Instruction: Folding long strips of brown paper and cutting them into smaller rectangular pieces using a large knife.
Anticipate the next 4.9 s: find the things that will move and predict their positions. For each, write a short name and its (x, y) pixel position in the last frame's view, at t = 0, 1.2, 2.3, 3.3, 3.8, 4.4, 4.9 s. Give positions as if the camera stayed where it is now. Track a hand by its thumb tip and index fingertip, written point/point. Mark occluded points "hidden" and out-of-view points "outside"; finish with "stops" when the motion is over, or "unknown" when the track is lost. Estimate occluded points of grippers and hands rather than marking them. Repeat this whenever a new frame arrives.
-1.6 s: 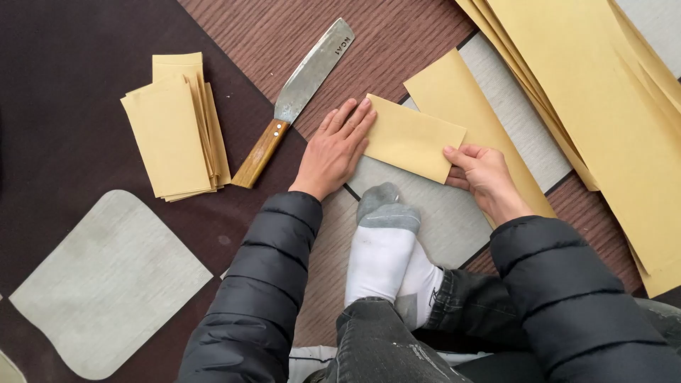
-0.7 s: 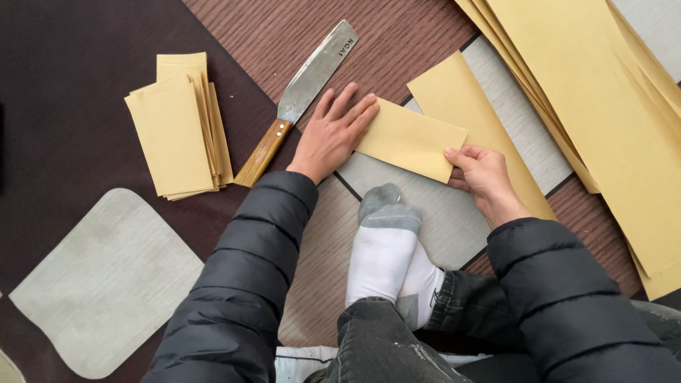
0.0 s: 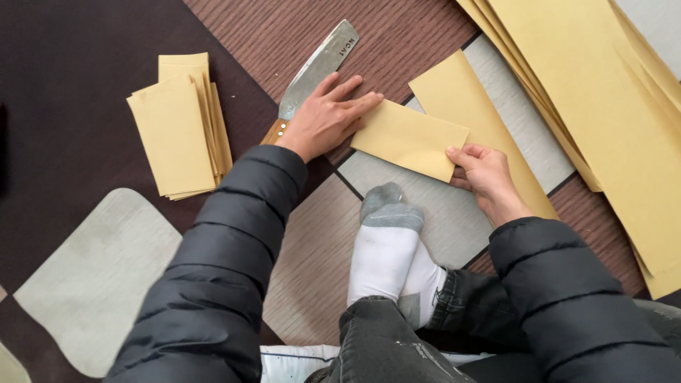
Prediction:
large knife with wooden handle: (295, 104) (295, 104) (286, 103) (348, 137) (345, 136) (361, 132) (393, 123)
folded brown paper piece: (411, 140) (429, 174) (487, 153) (505, 141) (507, 141) (480, 146) (455, 154)
left hand: (364, 124)/(376, 96) (382, 140)/(389, 141) (276, 141)/(255, 112) (322, 166)/(312, 140) (320, 164)/(310, 139) (335, 158)/(326, 133) (370, 152)/(361, 123)
right hand: (450, 149)/(456, 157) (533, 125)/(465, 155) (503, 166)/(481, 160) (518, 155)/(500, 163) (519, 155)/(503, 161) (494, 164)/(484, 167) (469, 167)/(470, 174)

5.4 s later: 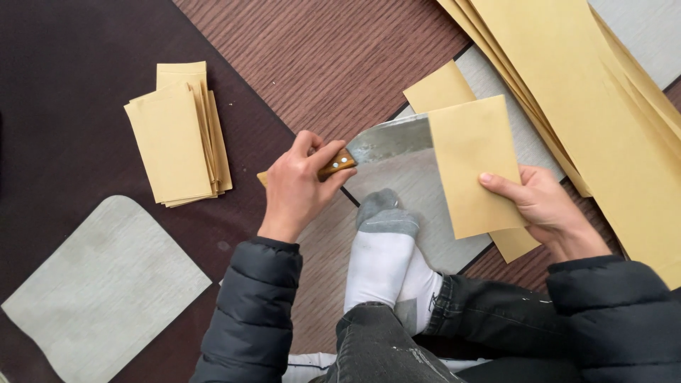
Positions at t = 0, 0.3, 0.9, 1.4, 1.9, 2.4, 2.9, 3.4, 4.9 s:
large knife with wooden handle: (375, 144) (387, 143) (377, 143) (368, 144) (301, 111) (302, 122) stops
folded brown paper piece: (478, 166) (460, 172) (460, 176) (459, 180) (455, 188) (433, 167) (449, 160) (443, 160) (160, 145)
medium brown paper strip: (438, 89) (438, 89) (438, 89) (438, 89) (438, 89) (438, 89) (438, 89) (438, 89) (473, 169)
left hand: (348, 170)/(342, 146) (362, 168)/(356, 140) (354, 172)/(346, 141) (341, 169)/(336, 141) (300, 145)/(280, 125) (396, 149)/(393, 162) (414, 201)/(450, 188) (411, 158)/(385, 121) (190, 140)/(185, 132)
right hand: (487, 182)/(482, 185) (472, 186)/(468, 191) (476, 188)/(476, 194) (474, 192)/(473, 199) (470, 201)/(473, 203) (451, 175)/(451, 177) (509, 144)/(459, 148) (465, 170)/(453, 167) (498, 195)/(511, 172)

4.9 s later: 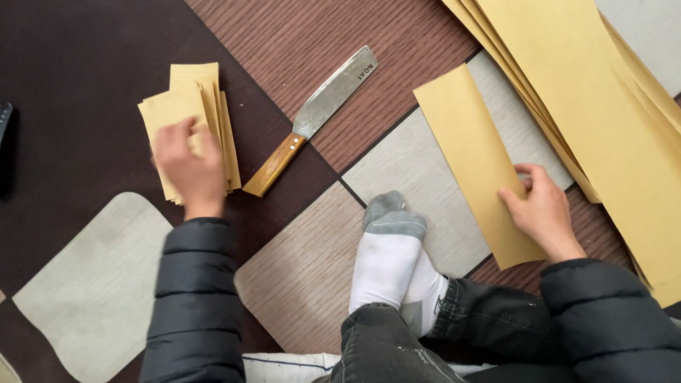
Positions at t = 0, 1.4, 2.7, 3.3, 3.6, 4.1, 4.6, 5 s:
medium brown paper strip: (481, 165) (449, 142) (454, 145) (454, 146) (453, 147) (452, 148) (449, 152) (460, 137)
left hand: (204, 129)/(200, 121) (451, 177)/(450, 147) (401, 150)/(412, 122) (401, 142)/(411, 120) (398, 127)/(412, 103) (398, 130)/(412, 105) (388, 165)/(412, 116) (409, 130)/(389, 93)
right hand: (506, 194)/(519, 170) (495, 151)/(479, 159) (482, 157)/(477, 164) (482, 158)/(477, 166) (483, 158)/(478, 165) (484, 160)/(479, 165) (485, 162)/(479, 169) (495, 157)/(490, 163)

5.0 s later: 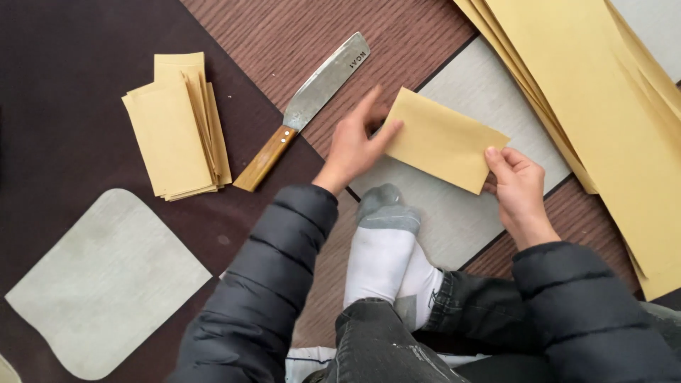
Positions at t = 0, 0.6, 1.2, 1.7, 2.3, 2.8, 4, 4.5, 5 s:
large knife with wooden handle: (300, 112) (300, 112) (298, 111) (352, 146) (350, 147) (361, 144) (383, 142) (370, 144) (367, 141)
medium brown paper strip: (444, 140) (443, 184) (489, 160) (511, 156) (509, 157) (485, 156) (458, 170) (479, 169) (464, 179)
left hand: (401, 126)/(380, 87) (408, 140)/(408, 140) (289, 148)/(274, 125) (329, 173)/(318, 152) (330, 176)/(317, 153) (339, 169)/(328, 146) (365, 165)/(356, 141) (349, 168)/(342, 142) (348, 163)/(340, 139)
right hand: (491, 151)/(486, 158) (460, 196)/(458, 198) (502, 173)/(485, 171) (524, 170)/(506, 169) (523, 171)/(508, 170) (502, 172)/(493, 174) (473, 184)/(469, 186) (492, 185)/(487, 186) (481, 192)/(477, 196)

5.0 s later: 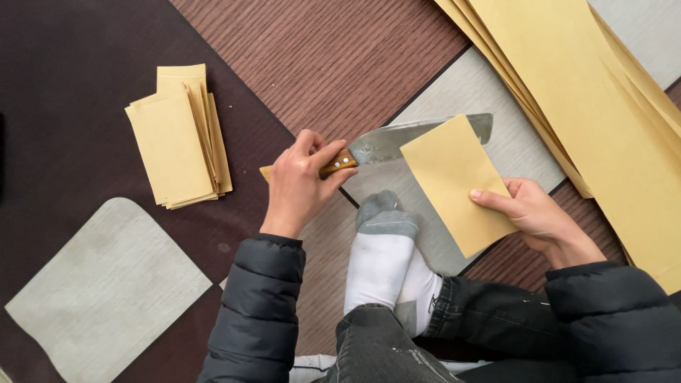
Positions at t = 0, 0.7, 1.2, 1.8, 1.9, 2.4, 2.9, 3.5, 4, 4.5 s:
large knife with wooden handle: (375, 146) (316, 130) stops
medium brown paper strip: (461, 185) (435, 168) (446, 145) (442, 155) (436, 154) (224, 166) (227, 240) stops
left hand: (349, 169)/(341, 146) (405, 156)/(391, 157) (406, 168)/(450, 157) (417, 168)/(386, 115) (411, 158)/(403, 148) (232, 153)/(234, 152) (213, 180)/(204, 177) (347, 168)/(344, 147) (345, 114)/(346, 92) (360, 109)/(364, 85)
right hand: (478, 198)/(474, 202) (447, 184)/(455, 182) (485, 157)/(461, 159) (464, 163)/(458, 152) (460, 161)/(454, 151) (519, 152)/(517, 121) outside outside unknown

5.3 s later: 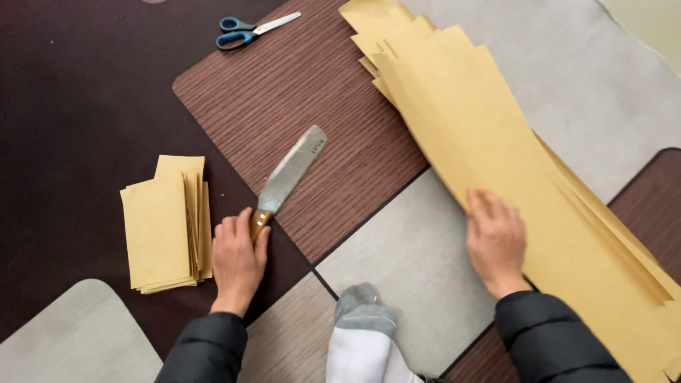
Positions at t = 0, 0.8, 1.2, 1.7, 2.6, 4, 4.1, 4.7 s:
large knife with wooden handle: (272, 199) (285, 164) stops
long brown paper strip: (473, 181) (335, 177) (316, 164) (327, 164) (402, 203) (416, 215) (423, 217) (426, 217)
left hand: (272, 230)/(252, 208) (250, 132)/(250, 132) (248, 133)/(243, 125) (266, 119)/(265, 88) (369, 199)/(373, 172) (338, 195)/(344, 179) (342, 199)/(347, 179) (343, 193)/(348, 175)
right hand: (471, 217)/(468, 191) (466, 273)/(498, 231) (473, 258)/(500, 219) (475, 227)/(482, 220) (481, 229)/(474, 229) (499, 235)/(493, 234) (505, 234)/(497, 234) (508, 236)/(497, 236)

